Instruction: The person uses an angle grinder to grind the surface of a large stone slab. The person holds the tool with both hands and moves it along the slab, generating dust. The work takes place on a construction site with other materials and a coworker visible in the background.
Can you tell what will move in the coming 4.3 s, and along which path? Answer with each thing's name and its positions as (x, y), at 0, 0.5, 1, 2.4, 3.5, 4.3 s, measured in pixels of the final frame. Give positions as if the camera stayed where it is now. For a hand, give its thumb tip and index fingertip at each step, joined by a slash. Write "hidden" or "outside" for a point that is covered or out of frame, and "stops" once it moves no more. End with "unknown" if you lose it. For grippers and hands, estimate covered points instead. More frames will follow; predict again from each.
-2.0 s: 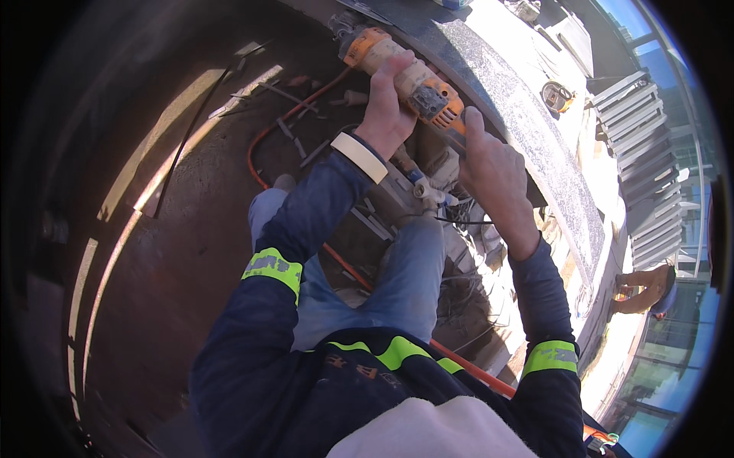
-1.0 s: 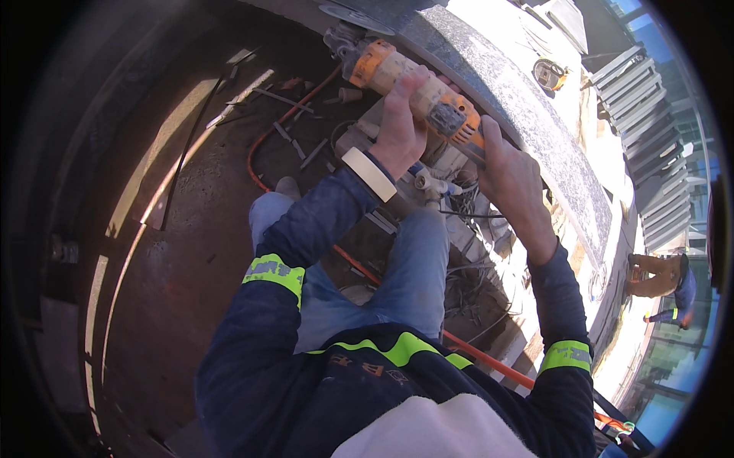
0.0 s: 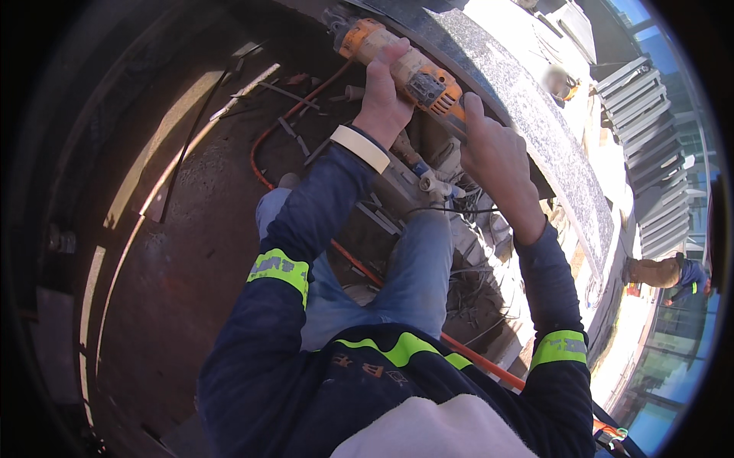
orange and beige angle grinder: (401, 64) (437, 98) (433, 94) (440, 97) (438, 103) (408, 70)
left hand: (401, 43)/(405, 47) (442, 77)/(448, 78) (437, 72)/(444, 74) (444, 78)/(451, 79) (443, 84)/(450, 84) (409, 49)/(413, 53)
right hand: (472, 137)/(471, 106) (488, 173)/(498, 134) (489, 170)/(492, 129) (499, 174)/(502, 136) (504, 179)/(504, 146) (480, 146)/(478, 113)

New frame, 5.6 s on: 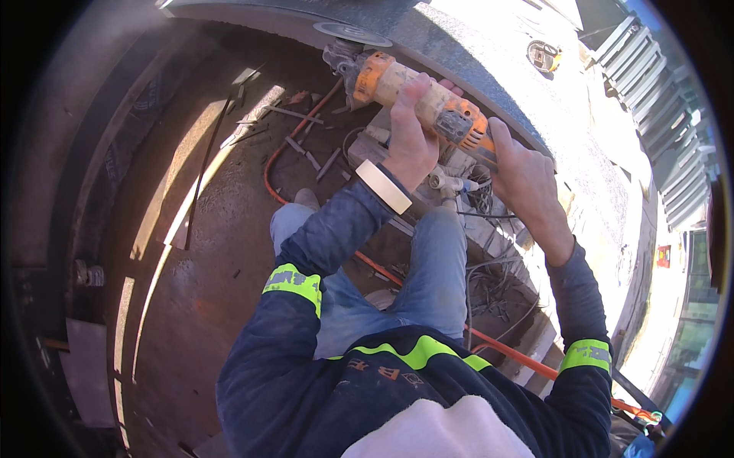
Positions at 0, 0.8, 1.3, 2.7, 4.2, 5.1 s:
orange and beige angle grinder: (423, 97) (399, 82) (415, 94) (414, 90) (431, 105) (406, 87)
left hand: (422, 78)/(431, 80) (395, 61)/(402, 62) (414, 73)/(419, 75) (420, 71)/(427, 74) (435, 83)/(431, 82) (405, 66)/(414, 67)
right hand: (502, 162)/(495, 125) (483, 140)/(475, 114) (488, 159)/(485, 122) (493, 154)/(488, 120) (501, 168)/(500, 132) (485, 148)/(481, 114)

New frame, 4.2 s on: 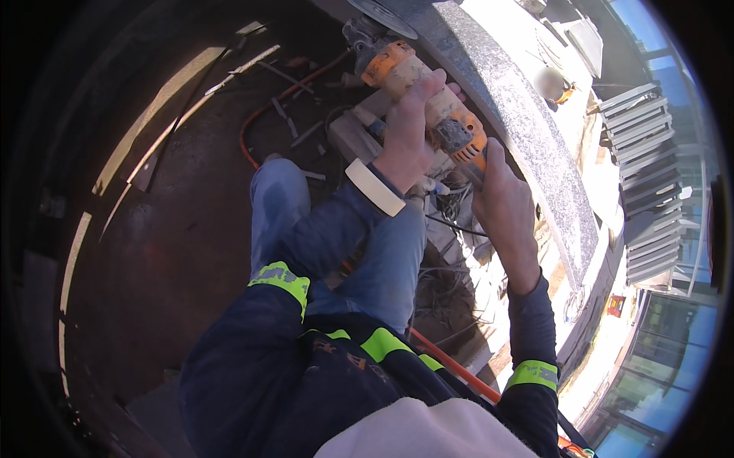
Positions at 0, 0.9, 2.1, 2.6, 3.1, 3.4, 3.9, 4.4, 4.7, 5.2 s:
orange and beige angle grinder: (428, 97) (408, 74) (434, 107) (426, 96) (405, 71) (401, 67) (436, 108) (424, 94) (406, 72) (428, 98)
left hand: (439, 76)/(435, 76) (414, 52)/(423, 56) (450, 92)/(455, 92) (439, 80)/(445, 80) (416, 50)/(415, 52) (411, 44)/(410, 47) (451, 90)/(455, 91) (437, 74)/(443, 74) (413, 50)/(416, 52) (440, 82)/(441, 82)
right hand: (481, 179)/(490, 144) (470, 154)/(475, 120) (490, 193)/(500, 155) (485, 179)/(493, 142) (468, 155)/(476, 122) (466, 152)/(472, 120) (487, 192)/(497, 155) (483, 176)/(488, 143) (467, 153)/(471, 120) (472, 176)/(483, 141)

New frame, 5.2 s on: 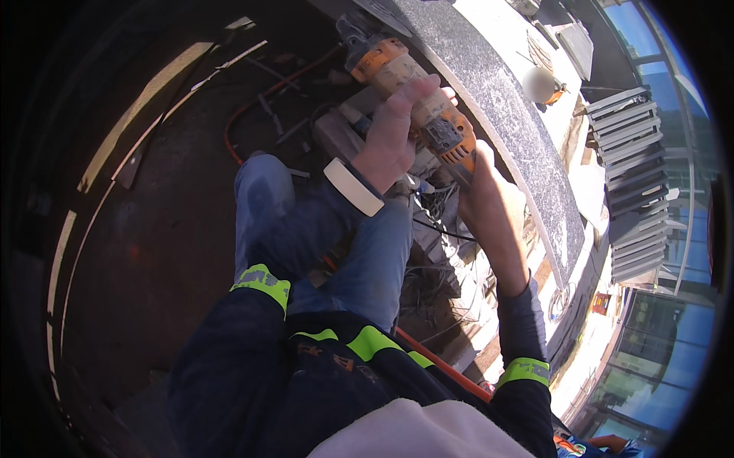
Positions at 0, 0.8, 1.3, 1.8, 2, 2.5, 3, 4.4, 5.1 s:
orange and beige angle grinder: (416, 96) (396, 72) (423, 105) (429, 112) (427, 108) (413, 90) (396, 70) (406, 82) (404, 79)
left hand: (429, 80)/(430, 80) (406, 47)/(405, 49) (439, 87)/(438, 89) (447, 97)/(451, 101) (446, 95)/(449, 95) (426, 72)/(424, 71) (405, 49)/(405, 50) (420, 63)/(420, 65) (415, 58)/(413, 59)
right hand: (458, 175)/(470, 140) (456, 153)/(460, 121) (470, 186)/(479, 154) (474, 196)/(483, 161) (473, 191)/(480, 157) (465, 174)/(470, 136) (454, 155)/(459, 121) (464, 168)/(472, 136) (462, 162)/(467, 131)

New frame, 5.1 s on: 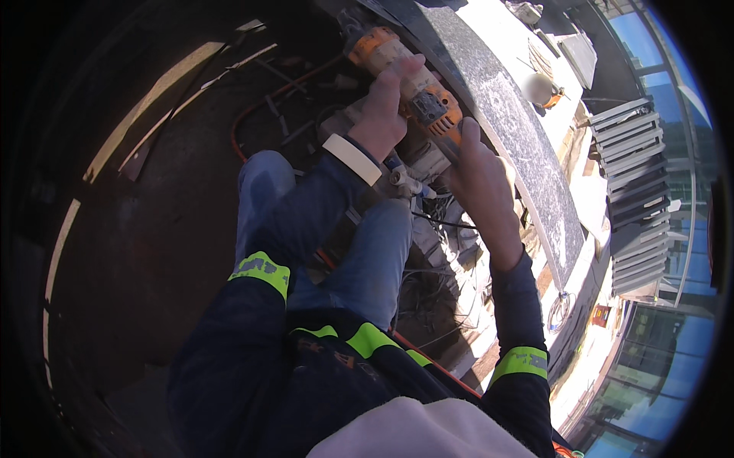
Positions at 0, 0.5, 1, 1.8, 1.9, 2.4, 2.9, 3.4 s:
orange and beige angle grinder: (407, 80) (425, 101) (425, 101) (420, 97) (428, 108) (416, 91) (410, 83) (433, 110)
left hand: (417, 60)/(416, 62) (438, 84)/(437, 86) (440, 86)/(436, 86) (435, 80)/(432, 81) (444, 92)/(440, 92) (429, 74)/(425, 73) (422, 65)/(419, 65) (449, 95)/(442, 93)
right hand: (462, 161)/(466, 131) (472, 183)/(481, 152) (475, 184)/(481, 150) (471, 184)/(479, 147) (476, 191)/(486, 155) (471, 173)/(475, 137) (466, 166)/(471, 135) (482, 192)/(489, 158)

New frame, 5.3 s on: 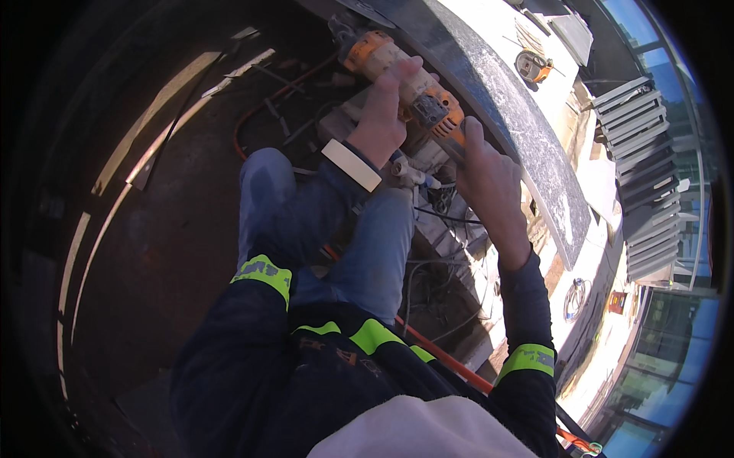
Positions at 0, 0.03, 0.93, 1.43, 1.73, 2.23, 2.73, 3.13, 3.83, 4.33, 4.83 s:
orange and beige angle grinder: (405, 81) (403, 79) (424, 97) (413, 85) (400, 72) (407, 79) (429, 101) (412, 83) (419, 91) (428, 101) (403, 73)
left hand: (417, 63)/(414, 64) (414, 61)/(412, 62) (436, 79)/(431, 78) (424, 67)/(422, 68) (409, 53)/(407, 54) (417, 60)/(415, 62) (442, 84)/(437, 84) (422, 66)/(420, 66) (430, 72)/(424, 73) (441, 84)/(436, 83) (411, 58)/(408, 58)
right hand: (468, 162)/(471, 127) (466, 159)/(469, 125) (480, 179)/(484, 141) (472, 165)/(475, 128) (463, 151)/(465, 113) (466, 159)/(472, 122) (485, 181)/(491, 144) (472, 164)/(477, 127) (474, 172)/(482, 134) (483, 183)/(488, 144) (461, 153)/(466, 118)

